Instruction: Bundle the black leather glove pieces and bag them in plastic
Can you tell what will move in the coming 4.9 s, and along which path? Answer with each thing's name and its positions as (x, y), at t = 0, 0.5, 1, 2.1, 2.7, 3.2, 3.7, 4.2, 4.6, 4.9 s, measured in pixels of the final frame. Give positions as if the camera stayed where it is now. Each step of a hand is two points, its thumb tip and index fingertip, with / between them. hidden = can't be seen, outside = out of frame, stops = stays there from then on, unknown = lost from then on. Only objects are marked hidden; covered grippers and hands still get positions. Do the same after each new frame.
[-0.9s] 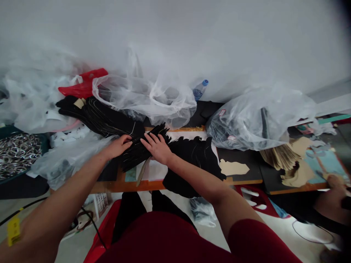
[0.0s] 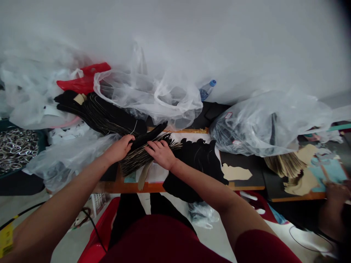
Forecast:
left hand: (131, 144)/(135, 141) (137, 154)/(137, 149) (132, 146)/(137, 147) (134, 147)/(137, 144) (131, 144)/(136, 144) (131, 144)/(135, 143) (130, 145)/(131, 147) (137, 141)/(132, 143) (137, 143)/(131, 143) (134, 145)/(130, 145)
right hand: (152, 155)/(145, 149) (151, 154)/(145, 150) (152, 154)/(146, 151) (151, 150)/(144, 142) (152, 153)/(145, 146) (151, 150)/(144, 142) (150, 147)/(143, 139) (151, 152)/(147, 151) (151, 150)/(143, 143) (150, 149)/(144, 141)

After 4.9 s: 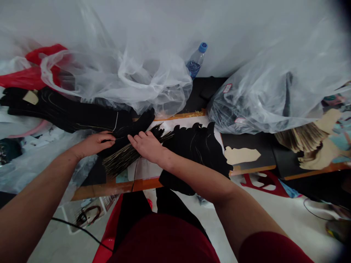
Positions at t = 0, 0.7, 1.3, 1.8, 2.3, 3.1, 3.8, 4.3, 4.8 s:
left hand: (117, 143)/(116, 143) (117, 141)/(117, 142) (115, 140)/(115, 141) (112, 139)/(116, 140) (114, 130)/(117, 139) (113, 141)/(111, 141) (116, 139)/(114, 140) (117, 143)/(115, 142) (113, 148)/(118, 143)
right hand: (137, 143)/(128, 136) (136, 143)/(127, 137) (136, 143)/(129, 138) (137, 145)/(134, 143) (138, 146)/(133, 143) (140, 149)/(133, 143) (139, 148)/(133, 142) (139, 150)/(133, 142) (140, 151)/(129, 138)

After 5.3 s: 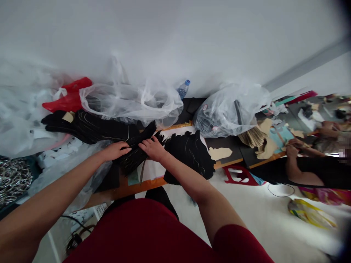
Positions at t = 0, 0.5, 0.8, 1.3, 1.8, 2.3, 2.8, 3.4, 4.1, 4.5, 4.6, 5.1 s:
left hand: (131, 149)/(129, 151) (129, 147)/(125, 150) (130, 151)/(126, 152) (127, 148)/(127, 146) (130, 152)/(128, 146) (128, 149)/(126, 144) (126, 146)/(126, 144) (128, 149)/(127, 144) (126, 146)/(126, 143) (126, 146)/(126, 143) (125, 147)/(126, 144) (127, 150)/(126, 148)

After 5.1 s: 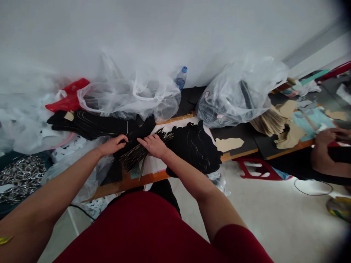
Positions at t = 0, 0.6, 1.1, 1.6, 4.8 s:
left hand: (126, 144)/(126, 143) (127, 145)/(127, 147) (137, 154)/(130, 150) (140, 160)/(132, 151) (134, 153)/(128, 140)

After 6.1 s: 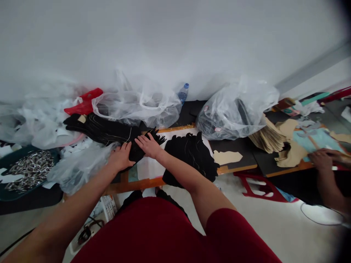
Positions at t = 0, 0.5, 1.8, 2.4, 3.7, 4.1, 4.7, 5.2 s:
right hand: (146, 154)/(136, 140) (137, 159)/(137, 139) (120, 165)/(124, 147) (148, 151)/(140, 139) (154, 141)/(152, 133) (139, 158)/(140, 142) (140, 159)/(139, 140) (155, 133)/(154, 127)

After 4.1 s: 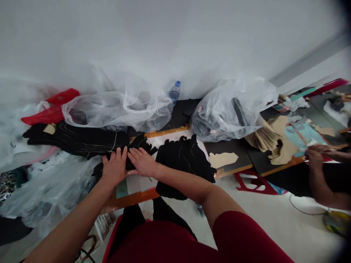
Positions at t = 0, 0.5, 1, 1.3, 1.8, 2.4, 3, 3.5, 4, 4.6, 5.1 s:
stack of black leather glove pieces with tan backs: (127, 158) (125, 158) (127, 156) (127, 158) (128, 158) (125, 160) (121, 164) (121, 165) (119, 166) (123, 163) (123, 163)
left hand: (128, 167)/(125, 148) (131, 166)/(124, 147) (131, 167)/(125, 147) (131, 168)/(127, 148) (133, 167)/(125, 147) (130, 165)/(125, 151) (123, 173)/(118, 156) (113, 181)/(103, 162) unknown
right hand: (127, 171)/(128, 152) (128, 172)/(126, 149) (143, 141)/(143, 134) (148, 140)/(145, 135) (143, 138)/(142, 134) (129, 173)/(121, 150) (129, 171)/(118, 154) (126, 174)/(114, 156) (120, 176)/(110, 157) (120, 177)/(112, 156) (119, 173)/(112, 155)

